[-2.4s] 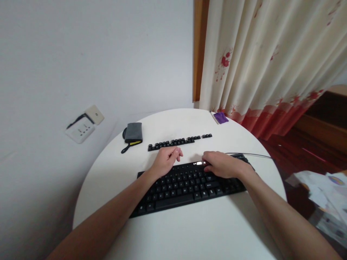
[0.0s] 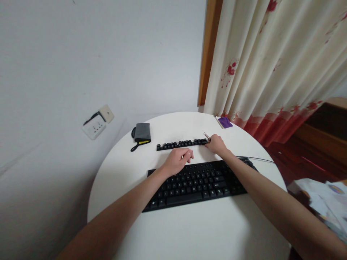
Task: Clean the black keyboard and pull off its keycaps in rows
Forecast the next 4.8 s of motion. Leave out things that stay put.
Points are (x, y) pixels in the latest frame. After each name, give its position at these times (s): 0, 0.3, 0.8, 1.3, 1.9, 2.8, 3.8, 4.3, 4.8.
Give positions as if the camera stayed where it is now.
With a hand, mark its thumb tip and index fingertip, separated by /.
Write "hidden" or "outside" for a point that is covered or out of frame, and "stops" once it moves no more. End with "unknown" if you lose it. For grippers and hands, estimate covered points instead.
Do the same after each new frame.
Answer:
wire keycap puller: (209, 139) (209, 139) (217, 136) (228, 138) (231, 138) (223, 147) (216, 148) (209, 147) (209, 146)
small black keycap: hidden hidden hidden hidden hidden hidden (215, 161) (200, 158) (200, 159)
left hand: (191, 151)/(191, 162) (192, 151)/(192, 161) (191, 151)/(192, 161) (192, 151)/(191, 162) (200, 169)/(202, 157) (202, 167)/(204, 162) (201, 165)/(202, 162) (201, 162)/(201, 157) (201, 162)/(203, 158)
right hand: (206, 145)/(210, 143) (206, 145)/(209, 143) (212, 139)/(213, 141) (224, 135)/(218, 140) (228, 132)/(226, 137) (215, 151)/(217, 156) (212, 145)/(214, 154) (205, 149)/(203, 154) (204, 146)/(204, 153)

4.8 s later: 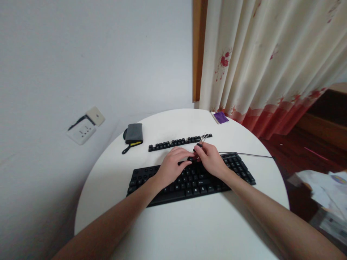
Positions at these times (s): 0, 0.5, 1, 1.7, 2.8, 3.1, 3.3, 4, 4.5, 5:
wire keycap puller: (200, 145) (199, 146) (198, 149) (213, 138) (210, 136) stops
small black keycap: (191, 159) (191, 159) (187, 154) (204, 140) stops
left hand: (193, 162)/(195, 158) (192, 162)/(195, 160) (190, 156)/(187, 152) (188, 155)/(185, 150) (181, 149)/(186, 154) stops
right hand: (194, 146)/(195, 153) (194, 146)/(195, 154) (193, 152)/(189, 153) (205, 142)/(206, 140) stops

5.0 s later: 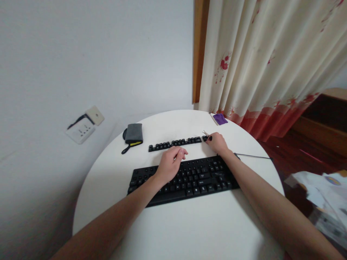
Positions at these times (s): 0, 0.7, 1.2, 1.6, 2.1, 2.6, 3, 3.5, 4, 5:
wire keycap puller: (209, 137) (219, 136) (218, 145) (218, 150) (213, 146) (204, 142) (200, 145) (199, 143) (202, 141) (219, 135)
small black keycap: hidden hidden hidden hidden (216, 162) (195, 157) (190, 157) (192, 158) (189, 154) (213, 138)
left hand: (183, 150)/(187, 156) (184, 150)/(187, 156) (184, 151)/(187, 157) (185, 150)/(187, 158) (185, 151)/(188, 160) (193, 161)/(190, 152) (191, 160)/(192, 156) (192, 161)/(194, 158) (189, 156)/(191, 154) (184, 149)/(187, 151)
right hand: (207, 142)/(208, 141) (213, 140)/(212, 144) (210, 149)/(208, 154) (215, 159)/(211, 163) (205, 150)/(214, 157) (195, 144)/(197, 152) (192, 147)/(193, 154) (192, 144)/(192, 151) (196, 140)/(196, 150) (215, 140)/(215, 139)

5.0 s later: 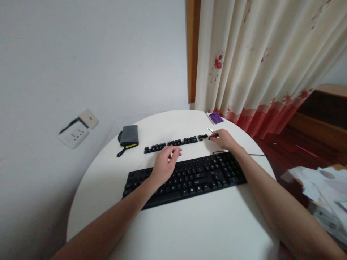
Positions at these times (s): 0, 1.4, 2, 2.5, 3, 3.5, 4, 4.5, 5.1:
wire keycap puller: (215, 134) (209, 135) (209, 136) (218, 129) (216, 144) (214, 145) (216, 152) (212, 145) (195, 145)
small black keycap: hidden hidden hidden hidden hidden hidden hidden (215, 158) (187, 158)
left hand: (179, 150)/(182, 152) (180, 151)/(183, 156) (180, 152)/(183, 156) (180, 152)/(183, 157) (180, 152)/(183, 157) (180, 153)/(183, 158) (181, 153)/(184, 159) (183, 154)/(184, 161) (190, 164)/(186, 159)
right hand: (211, 139)/(211, 139) (208, 141)/(208, 140) (208, 141)/(207, 141) (216, 123)/(210, 132) (212, 149)/(212, 154) (209, 152)/(212, 156) (214, 163)/(218, 163) (207, 151)/(213, 156) (187, 150)/(190, 156)

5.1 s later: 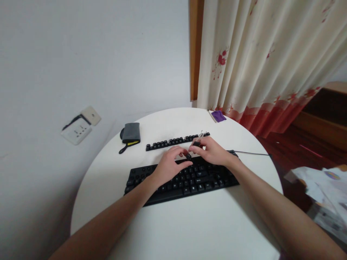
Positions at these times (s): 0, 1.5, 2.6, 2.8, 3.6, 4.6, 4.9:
wire keycap puller: (197, 143) (195, 143) (218, 132) (219, 132) (216, 132) (226, 129) (226, 140)
small black keycap: (188, 156) (184, 151) (213, 138) (212, 137) stops
left hand: (191, 162)/(187, 157) (186, 154)/(184, 150) (180, 149)/(184, 154) stops
right hand: (189, 148)/(192, 154) (191, 146)/(187, 148) (214, 139)/(213, 138) (215, 139)/(215, 138) (212, 138)/(213, 138) (220, 123)/(216, 132) (217, 147)/(215, 149)

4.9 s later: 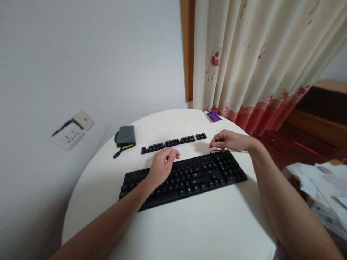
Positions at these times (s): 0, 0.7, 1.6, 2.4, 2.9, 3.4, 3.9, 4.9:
wire keycap puller: (221, 140) (218, 143) (215, 140) (193, 147) (192, 145) (193, 145) (188, 149) (216, 132)
small black keycap: hidden hidden (215, 155) (183, 158) (183, 157) (184, 161) (179, 154) (210, 136)
left hand: (176, 151)/(179, 157) (176, 152)/(179, 158) (178, 152)/(181, 158) (185, 161)/(187, 158) (184, 160)/(184, 155) (185, 162)/(186, 161) (182, 156)/(178, 154) (175, 150)/(179, 155)
right hand: (212, 148)/(210, 150) (211, 152)/(215, 157) (205, 144)/(212, 152) (185, 154)/(182, 156) (181, 149)/(185, 152) (183, 150)/(186, 151) (184, 153)/(181, 154) (211, 137)/(211, 135)

